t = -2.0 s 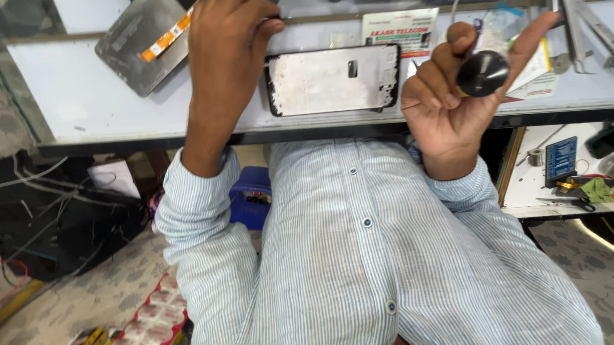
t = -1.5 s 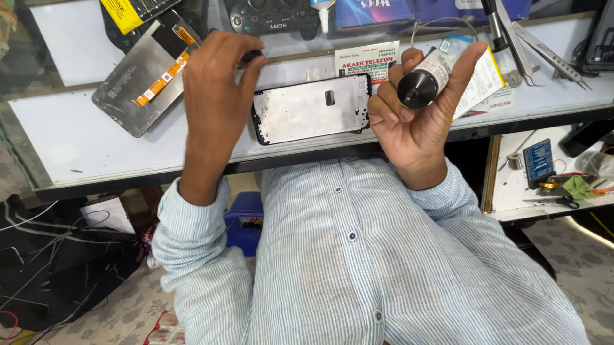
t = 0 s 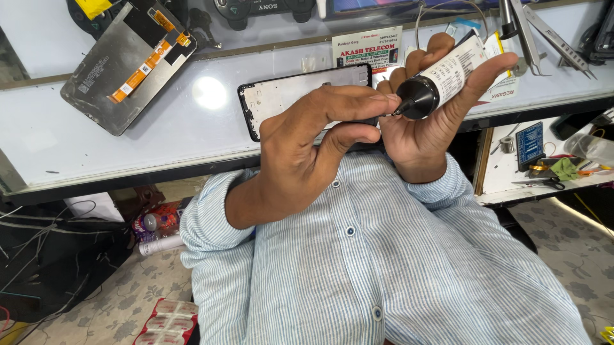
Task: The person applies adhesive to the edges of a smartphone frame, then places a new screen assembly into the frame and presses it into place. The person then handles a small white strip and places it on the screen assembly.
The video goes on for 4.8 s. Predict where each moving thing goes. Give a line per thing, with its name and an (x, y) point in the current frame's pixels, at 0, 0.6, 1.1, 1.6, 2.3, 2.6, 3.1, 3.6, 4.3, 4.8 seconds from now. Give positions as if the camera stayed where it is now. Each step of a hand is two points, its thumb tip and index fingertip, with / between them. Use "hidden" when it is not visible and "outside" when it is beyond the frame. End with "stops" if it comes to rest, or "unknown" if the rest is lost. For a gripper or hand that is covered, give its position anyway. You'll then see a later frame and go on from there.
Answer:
black and white glue tube: (447, 75) (455, 78) (454, 79) (466, 92) (452, 103) (454, 99) (453, 81) (471, 85) (461, 87) (594, 70)
small black glue cap: (367, 122) (371, 125) (366, 124) (363, 123) (363, 136) (363, 132) (362, 120) (361, 118) (363, 120) (511, 72)
left hand: (376, 129)/(380, 101) (379, 133)/(385, 104) (356, 115)/(369, 94) (351, 120)/(361, 101) (365, 148)/(361, 129) (372, 145)/(362, 126) (385, 145)/(373, 82) (356, 128)/(350, 103) (370, 133)/(356, 105) (295, 162)/(250, 104)
right hand: (515, 71)/(434, 64) (514, 80)/(439, 75) (512, 82)/(441, 81) (513, 105)/(457, 80) (467, 85)/(434, 85) (465, 81)/(432, 78) (478, 67)/(434, 69) (490, 75)/(447, 74) (481, 77)/(436, 80) outside/(582, 59)

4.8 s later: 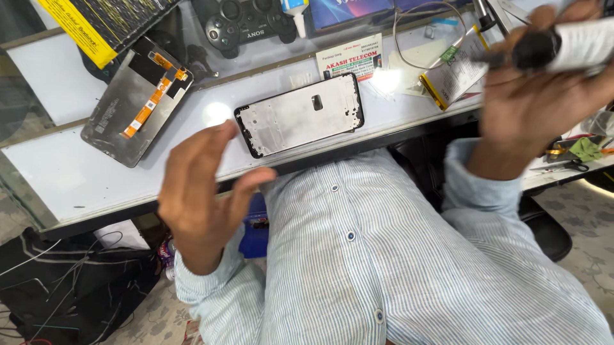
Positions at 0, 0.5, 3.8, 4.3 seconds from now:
black and white glue tube: (576, 46) hidden hidden outside
small black glue cap: (493, 58) hidden hidden outside
left hand: (282, 170)/(231, 121) (287, 171)/(229, 94) (299, 189)/(243, 93) (335, 136)/(339, 99)
right hand: outside/(561, 37) outside unknown

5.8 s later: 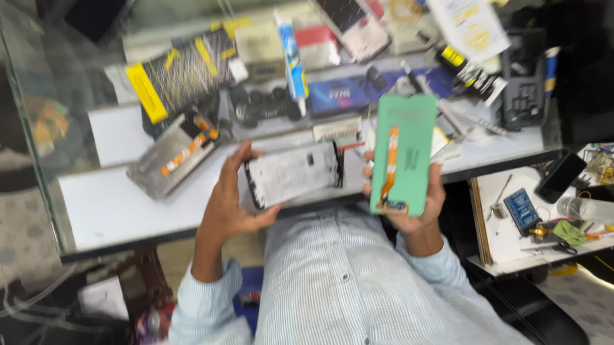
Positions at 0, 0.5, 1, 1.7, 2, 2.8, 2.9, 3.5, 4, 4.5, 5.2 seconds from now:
black-edged smartphone frame: (293, 174) (270, 147) (280, 148) (292, 146) (293, 146) (308, 151) (308, 153) (312, 157) stops
new screen assembly with green back and black printed front: (403, 153) (412, 122) (350, 136) (344, 144) (338, 144) (330, 149) (330, 151) (323, 155) (320, 157) stops
left hand: (281, 208)/(250, 140) (269, 171)/(243, 100) (260, 164)/(246, 106) (290, 164)/(265, 112) (292, 164)/(268, 111) (299, 151)/(283, 128) (300, 149)/(281, 141) (303, 147)/(286, 149) (301, 144)/(293, 152) (295, 144)/(292, 152) (294, 145)/(292, 150)
right hand: (444, 162)/(390, 139) (438, 163)/(402, 117) (352, 182)/(349, 129) (349, 194)/(352, 141) (342, 192)/(345, 135) (328, 179)/(335, 120) (327, 178)/(333, 120) (321, 180)/(327, 126) (320, 181)/(326, 129) (321, 184)/(325, 131) (320, 185)/(326, 134)

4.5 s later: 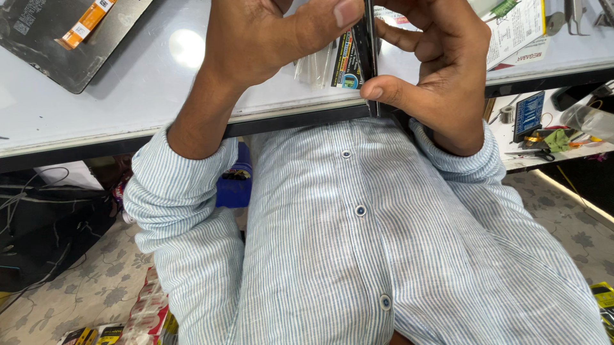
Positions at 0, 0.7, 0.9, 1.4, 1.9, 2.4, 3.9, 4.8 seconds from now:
black-edged smartphone frame: (364, 46) (360, 47) (360, 46) (356, 47) (353, 46) (350, 38) (347, 15) (387, 9)
new screen assembly with green back and black printed front: (372, 46) (369, 47) (369, 46) (366, 47) (364, 46) (359, 37) (357, 15) (396, 9)
left hand: (341, 12)/(324, 25) (339, 14)/(325, 20) (340, 13)/(324, 21) (335, 8)/(313, 24) (333, 9)/(315, 20) (339, 22)/outside (345, 37)/outside (372, 47)/outside
right hand: (367, 94)/outside (365, 95)/outside (363, 94)/outside (358, 96)/outside (357, 101)/outside (351, 106)/outside (345, 115)/(375, 2) (357, 88)/outside

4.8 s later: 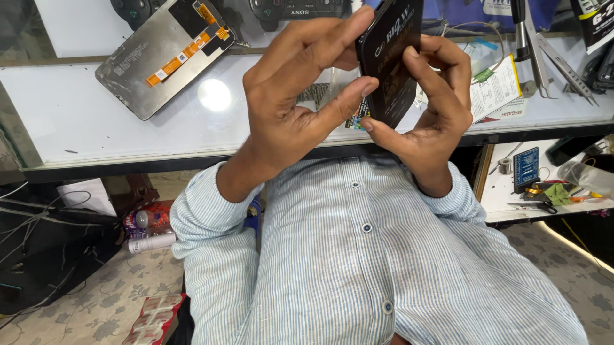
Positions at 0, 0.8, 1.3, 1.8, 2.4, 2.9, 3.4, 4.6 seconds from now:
black-edged smartphone frame: (386, 62) (383, 64) (380, 64) (342, 42) (322, 35) (326, 35) (341, 27) (406, 118)
new screen assembly with green back and black printed front: (392, 62) (388, 64) (385, 64) (342, 42) (322, 35) (326, 35) (341, 27) (419, 119)
left hand: (375, 85)/(361, 15) (365, 78)/(351, 31) (353, 71)/(343, 29) (221, 9)/outside (200, 21)/outside (223, 28)/(191, 2) (308, 65)/(238, 34) (407, 201)/(433, 155)
right hand: (362, 121)/(406, 54) (357, 127)/(398, 64) (351, 127)/(398, 65) (463, 110)/(453, 49) (420, 92)/(427, 67) (418, 78)/(424, 54) (410, 66)/(413, 53) (388, 94)/(366, 57)

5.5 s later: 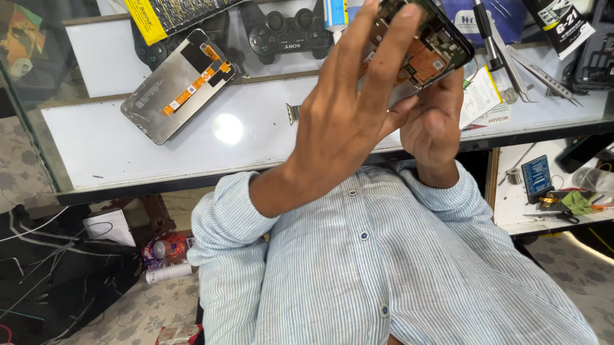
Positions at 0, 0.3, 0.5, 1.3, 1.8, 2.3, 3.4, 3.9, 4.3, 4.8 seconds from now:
black-edged smartphone frame: (413, 53) (407, 63) (406, 65) (384, 71) (379, 72) (393, 67) (396, 76) (385, 92) (381, 93) (373, 92)
left hand: (406, 95)/(400, 45) (395, 84)/(391, 50) (414, 95)/(388, 45) (373, 93)/(355, 65) (369, 82)/(351, 67) (370, 72)/(373, 65) (380, 82)/(356, 45) (373, 88)/(360, 80) (363, 89)/(350, 91) (355, 90)/(344, 92)
right hand: (435, 120)/(433, 43) (420, 75)/(419, 38) (421, 61)/(416, 45) (405, 59)/(399, 47) (397, 59)/(395, 42) (419, 40)/(412, 27) (427, 50)/(416, 38) (411, 64)/(401, 54) (391, 82)/(392, 55) (355, 101)/(378, 61)

